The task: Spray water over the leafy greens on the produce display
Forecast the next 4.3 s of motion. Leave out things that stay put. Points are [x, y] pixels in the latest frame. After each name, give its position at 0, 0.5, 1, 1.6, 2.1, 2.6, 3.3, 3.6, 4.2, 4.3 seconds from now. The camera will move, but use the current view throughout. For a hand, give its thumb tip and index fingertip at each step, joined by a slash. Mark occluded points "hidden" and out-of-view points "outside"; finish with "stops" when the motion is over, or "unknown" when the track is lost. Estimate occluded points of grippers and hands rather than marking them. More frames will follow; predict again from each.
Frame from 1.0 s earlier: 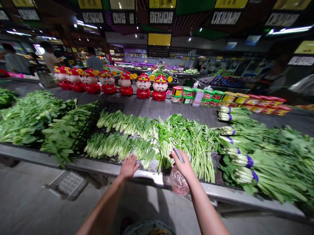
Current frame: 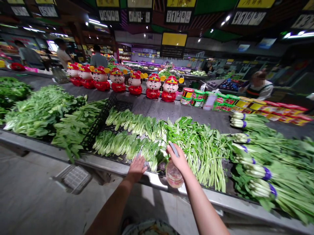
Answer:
pink translucent spray bottle: [174, 170] [175, 170] [180, 182] [180, 200] [180, 200] [178, 190] [166, 174] [162, 178] [157, 172] [158, 174]
left hand: [146, 167]/[146, 159] [146, 167]/[146, 159] [146, 167]/[146, 160] [146, 167]/[146, 160] [146, 167]/[145, 162] [144, 166]/[142, 165] [133, 163]/[131, 163] stops
right hand: [168, 146]/[166, 148] [169, 146]/[167, 149] [173, 156]/[171, 156] [170, 168]/[169, 167] [169, 170]/[168, 169] [169, 163]/[168, 161] [160, 153]/[161, 153] [158, 151]/[158, 155] [155, 147]/[154, 151] [154, 147]/[154, 154]

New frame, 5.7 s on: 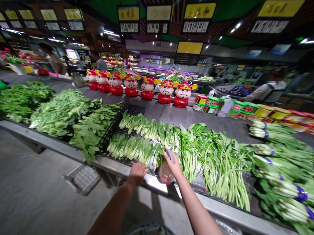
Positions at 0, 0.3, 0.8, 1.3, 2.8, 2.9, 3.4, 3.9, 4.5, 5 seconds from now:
pink translucent spray bottle: [167, 170] [166, 169] [165, 168] [163, 170] [153, 164] [153, 165] [153, 169] [150, 163] stops
left hand: [146, 169]/[146, 167] [146, 169]/[146, 168] [146, 170]/[146, 167] [137, 162]/[136, 161] [130, 160]/[130, 160] stops
right hand: [165, 153]/[163, 152] [162, 159]/[165, 149] [160, 151]/[161, 146] [155, 147]/[156, 151] [152, 141]/[152, 139] [151, 142]/[150, 141] [151, 145]/[150, 148] [148, 142]/[147, 144] [147, 139]/[149, 138] [147, 141]/[148, 141]

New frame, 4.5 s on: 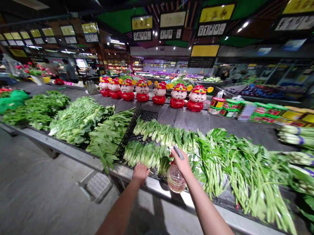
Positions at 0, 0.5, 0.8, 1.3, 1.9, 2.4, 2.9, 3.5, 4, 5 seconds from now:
pink translucent spray bottle: [176, 174] [178, 177] [176, 179] [176, 179] [173, 185] [175, 184] [176, 193] [173, 196] [174, 195] [187, 203]
left hand: [149, 169]/[148, 170] [149, 169]/[147, 168] [142, 169]/[140, 166] stops
right hand: [172, 149]/[171, 146] [173, 151]/[171, 151] [171, 153]/[169, 155] [171, 154]/[169, 156] [167, 157]/[165, 161] [169, 158]/[168, 158] [165, 164]/[163, 166] [162, 167]/[160, 171] [165, 170]/[162, 166] [170, 174]/[168, 178]

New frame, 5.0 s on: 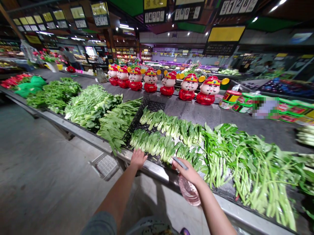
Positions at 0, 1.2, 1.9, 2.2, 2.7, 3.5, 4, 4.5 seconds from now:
pink translucent spray bottle: [187, 187] [202, 178] [201, 176] [201, 183] [210, 181] [212, 192] [212, 199] [204, 207]
left hand: [146, 156]/[144, 153] [160, 160]/[159, 154] unknown
right hand: [174, 161]/[171, 164] [200, 152]/[194, 153] [201, 151]/[196, 149] [200, 153]/[195, 159] [213, 155]/[206, 153] [209, 162]/[204, 163] [207, 167]/[203, 170] [193, 170]/[190, 174]

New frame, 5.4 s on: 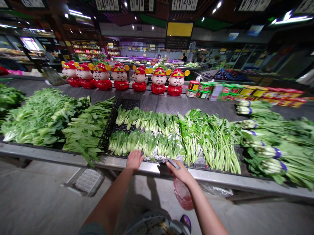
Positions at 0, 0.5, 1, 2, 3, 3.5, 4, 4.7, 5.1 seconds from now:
pink translucent spray bottle: [182, 189] [202, 179] [213, 184] [207, 163] [215, 164] [221, 167] [232, 171] [234, 171] [234, 171]
left hand: [143, 156]/[142, 151] [151, 155]/[149, 149] [164, 160]/[161, 153] [163, 161]/[162, 153] [164, 161]/[161, 154] [164, 160]/[161, 153] [178, 160]/[175, 152] [179, 163]/[177, 154] [178, 163]/[176, 155]
right hand: [168, 162]/[168, 167] [190, 153]/[185, 153] [194, 156]/[192, 162] [198, 141]/[194, 145] [206, 140]/[203, 145] [214, 144]/[208, 144] [223, 146]/[217, 146] [226, 146]/[219, 146] [227, 146]/[221, 149]

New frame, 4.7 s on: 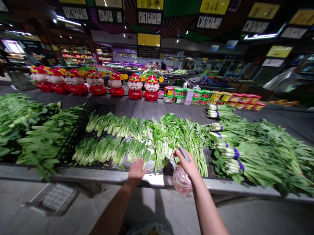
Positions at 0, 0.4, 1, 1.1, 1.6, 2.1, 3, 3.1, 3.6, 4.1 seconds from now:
pink translucent spray bottle: [182, 176] [184, 176] [182, 181] [182, 183] [183, 189] [180, 189] [176, 198] [177, 199] [174, 198] [184, 198]
left hand: [146, 169]/[146, 160] [146, 169]/[146, 161] [146, 169]/[145, 162] [146, 169]/[145, 162] [146, 169]/[145, 162] [139, 171]/[137, 163] stops
right hand: [177, 150]/[174, 151] [179, 150]/[178, 153] [176, 154]/[173, 157] [175, 155]/[173, 160] [176, 160]/[174, 157] [171, 161]/[168, 161] [163, 168]/[161, 171] [162, 169]/[161, 173] [159, 171]/[158, 170] [170, 169]/[168, 168]

